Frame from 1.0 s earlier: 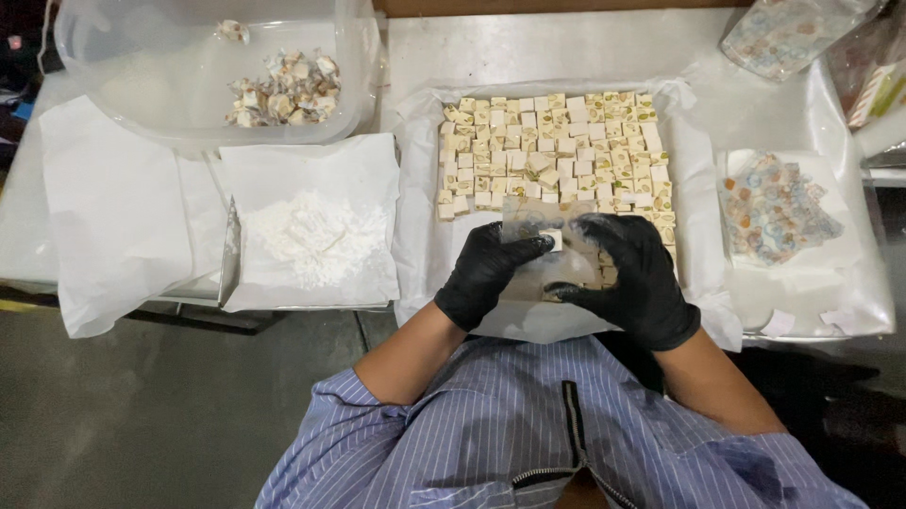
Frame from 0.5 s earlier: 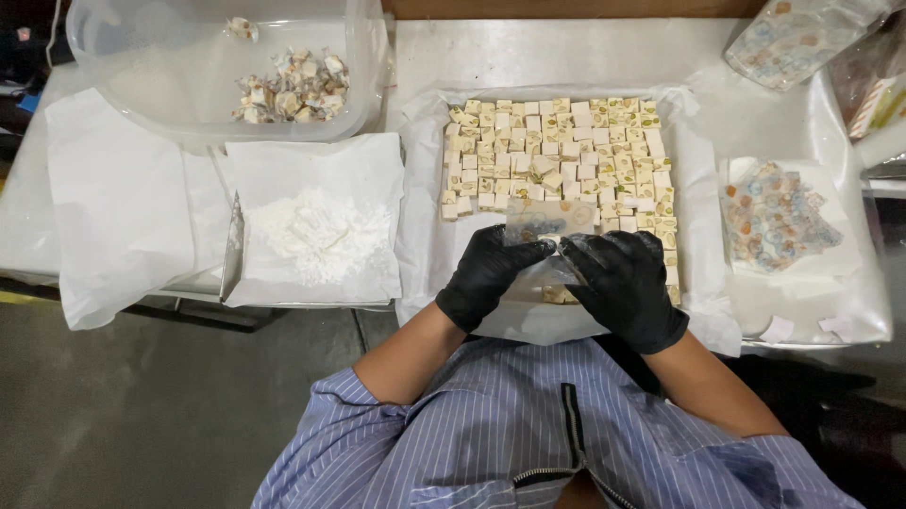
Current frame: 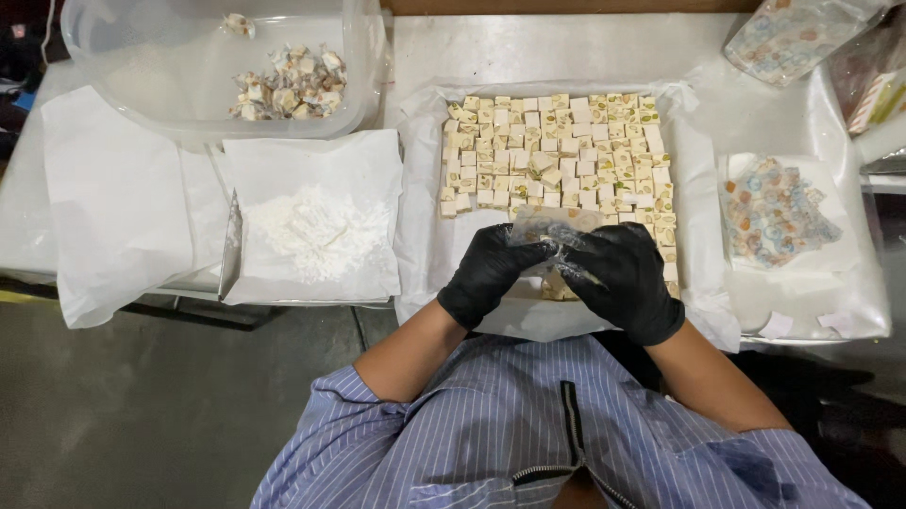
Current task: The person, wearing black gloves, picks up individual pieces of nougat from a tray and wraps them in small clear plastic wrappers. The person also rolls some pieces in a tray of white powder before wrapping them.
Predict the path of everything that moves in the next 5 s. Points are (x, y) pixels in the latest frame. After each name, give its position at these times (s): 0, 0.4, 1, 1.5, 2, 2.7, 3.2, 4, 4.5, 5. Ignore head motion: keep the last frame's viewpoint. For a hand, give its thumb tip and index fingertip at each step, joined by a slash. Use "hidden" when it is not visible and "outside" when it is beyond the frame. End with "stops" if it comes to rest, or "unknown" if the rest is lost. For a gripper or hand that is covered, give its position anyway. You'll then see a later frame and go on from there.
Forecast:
white nougat cube: (553, 249) (560, 244) (564, 239) (556, 236) (568, 252) (567, 235) (569, 230) (573, 239) (569, 242) (556, 238)
left hand: (566, 246)/(557, 234) (526, 273)/(532, 250) (589, 262)/(565, 226) (569, 254)/(555, 233) (568, 253)/(562, 237) (553, 256)/(547, 233) (571, 265)/(567, 238) (518, 255)/(520, 251) (554, 250)/(554, 230) (568, 235)/(559, 224)
right hand: (564, 268)/(566, 255) (584, 247)/(589, 229) (580, 237)/(598, 235) (566, 262)/(589, 229) (572, 259)/(577, 235) (570, 243)/(584, 213) (567, 243)/(580, 215) (576, 250)/(595, 217) (574, 252)/(591, 224) (559, 246)/(579, 222)

